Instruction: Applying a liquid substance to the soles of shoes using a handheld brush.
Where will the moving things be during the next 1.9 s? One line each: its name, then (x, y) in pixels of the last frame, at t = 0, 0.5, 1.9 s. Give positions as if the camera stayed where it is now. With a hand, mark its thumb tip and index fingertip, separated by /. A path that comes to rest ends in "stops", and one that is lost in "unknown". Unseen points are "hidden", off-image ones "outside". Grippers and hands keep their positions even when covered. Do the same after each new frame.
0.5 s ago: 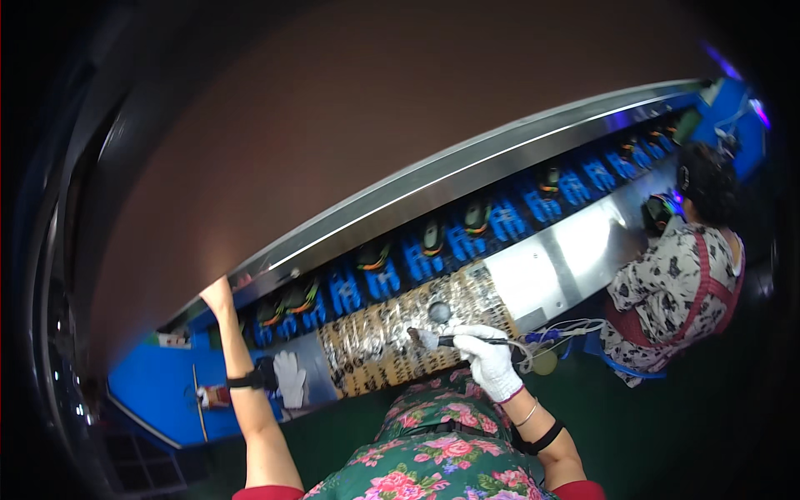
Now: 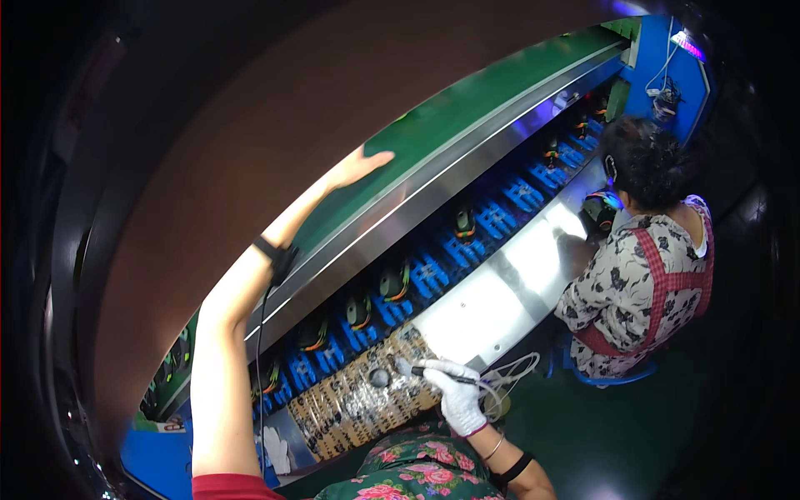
black-handled glue brush: (431, 372) (444, 352) (372, 388)
black shoe sole with orange trim: hidden (407, 79) (235, 361)
left hand: (376, 161)/(364, 111) (425, 82)/(403, 81) (239, 381)/(218, 364)
right hand: (421, 378)/(418, 368) (441, 357)/(439, 349) (387, 389)/(383, 378)

